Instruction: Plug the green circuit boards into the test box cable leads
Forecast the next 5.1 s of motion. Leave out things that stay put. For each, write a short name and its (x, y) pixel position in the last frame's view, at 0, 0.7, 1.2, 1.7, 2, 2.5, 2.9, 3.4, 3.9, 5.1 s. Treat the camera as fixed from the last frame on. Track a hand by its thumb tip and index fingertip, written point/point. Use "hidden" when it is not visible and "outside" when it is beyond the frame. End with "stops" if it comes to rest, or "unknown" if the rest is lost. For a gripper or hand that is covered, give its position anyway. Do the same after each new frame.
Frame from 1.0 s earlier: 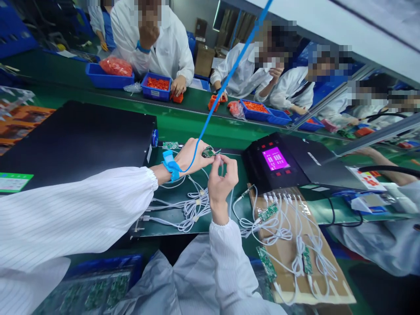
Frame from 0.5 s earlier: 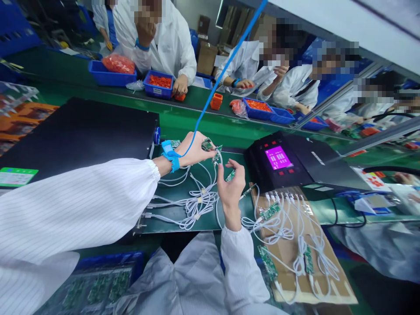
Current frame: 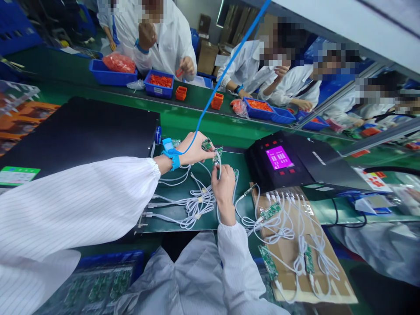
green circuit board: (208, 146) (195, 142) (195, 143) (195, 145) (198, 144) (209, 156) stops
green circuit board: hidden (187, 163) (187, 163) (187, 163) (187, 163) (203, 171) (209, 172) (211, 172) (212, 171) (213, 168)
white cable lead: (218, 155) (203, 151) (203, 152) (205, 153) (208, 156) (208, 156) hidden hidden hidden hidden
white cable lead: (194, 177) (194, 177) (194, 177) (197, 187) (203, 183) (211, 187) (211, 188) (217, 186) (217, 185) (220, 183)
left hand: (215, 154)/(213, 154) (195, 152)/(196, 147) (194, 151)/(197, 148) (201, 153)/(199, 151) (208, 153)/(204, 149) (216, 166)/(208, 164) (216, 168)/(216, 160) (219, 170)/(214, 158) (218, 168)/(214, 157) (223, 166)/(215, 153)
right hand: (216, 167)/(213, 167) (209, 171)/(208, 171) (206, 175)/(207, 172) (195, 187)/(194, 185) (207, 192)/(206, 190) (212, 195)/(209, 193) (212, 193)/(209, 191) (221, 190)/(214, 193) (221, 189)/(213, 192) (224, 187)/(216, 191)

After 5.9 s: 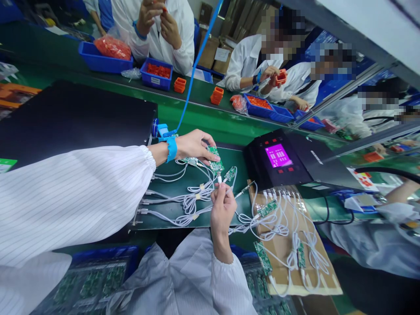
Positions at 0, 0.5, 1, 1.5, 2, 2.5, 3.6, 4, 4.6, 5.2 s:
green circuit board: (217, 164) (217, 165) (215, 164) (213, 163) (210, 166) (211, 161) (231, 187) (230, 191) stops
white cable lead: (220, 179) (220, 180) (218, 179) (215, 179) (214, 180) (214, 177) (238, 193) (239, 194) stops
left hand: (224, 163)/(215, 149) (222, 164)/(215, 150) (220, 163)/(215, 150) (218, 164)/(215, 151) (214, 167)/(212, 154) (214, 159)/(214, 151) (234, 187)/(237, 190) (233, 188)/(236, 194) stops
right hand: (224, 183)/(214, 187) (224, 183)/(215, 187) (221, 182)/(212, 186) (218, 182)/(209, 186) (218, 183)/(211, 186) (218, 185)/(215, 180) (231, 196)/(217, 195) (232, 197)/(218, 202) (233, 197)/(218, 206) (236, 197)/(221, 207)

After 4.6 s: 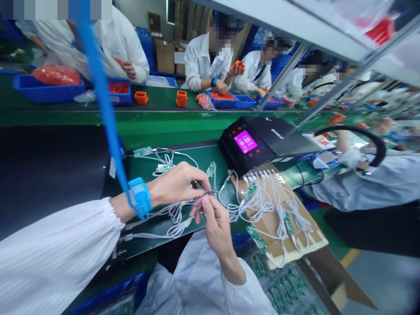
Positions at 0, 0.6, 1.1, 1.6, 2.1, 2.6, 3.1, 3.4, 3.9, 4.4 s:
green circuit board: (205, 192) (207, 191) (204, 190) (202, 188) (196, 184) (195, 187) (191, 180) (189, 181) (181, 178) (172, 186)
white cable lead: (212, 192) (214, 192) (212, 191) (209, 189) (204, 188) (202, 189) (199, 182) (199, 184) (195, 185) (184, 188)
left hand: (205, 189)/(208, 194) (205, 189)/(207, 193) (204, 189)/(206, 193) (202, 189)/(204, 193) (202, 186)/(203, 191) (200, 188)/(199, 194) (190, 182)/(193, 186) (191, 183)/(194, 188) (164, 180)/(174, 178) (166, 184)/(166, 185)
right hand: (204, 196)/(195, 208) (208, 195)/(199, 208) (208, 194)/(201, 209) (208, 190)/(200, 204) (205, 189)/(203, 192) (202, 188)/(199, 191) (202, 190)/(204, 184) (199, 186)/(195, 185) (199, 188)/(195, 187) (189, 187)/(184, 187)

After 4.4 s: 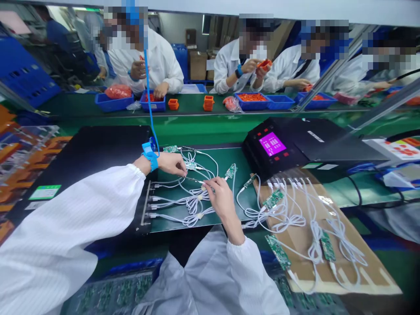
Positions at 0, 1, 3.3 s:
green circuit board: (190, 179) (183, 184) (178, 198)
white cable lead: (201, 182) (198, 186) (192, 198)
left hand: (185, 177)/(186, 178) (186, 182)/(186, 187) (109, 229)/(116, 179)
right hand: (205, 183)/(201, 182) (177, 190)/(176, 194) unknown

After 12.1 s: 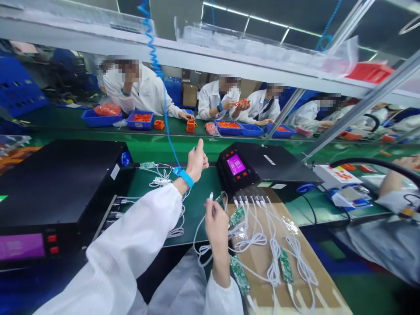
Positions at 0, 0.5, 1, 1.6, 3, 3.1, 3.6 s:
green circuit board: (196, 150) (217, 185) (225, 190) (223, 184) hidden hidden hidden
green circuit board: (237, 216) (237, 216) (237, 216) (237, 216) (251, 211) (252, 212) (255, 218)
white cable lead: (211, 198) (220, 196) (231, 198) (218, 200) (204, 196) stops
left hand: (205, 140)/(204, 154) (224, 188)/(220, 189) (238, 187)/(231, 199) (222, 169)/(224, 183) (267, 208)/(259, 217) (268, 209)/(260, 217) (272, 214)/(263, 223)
right hand: (209, 198)/(203, 206) (219, 197)/(219, 201) (232, 196)/(233, 195) (215, 202)/(214, 204) (265, 219)/(254, 221) (266, 221)/(254, 223) (268, 228)/(256, 224)

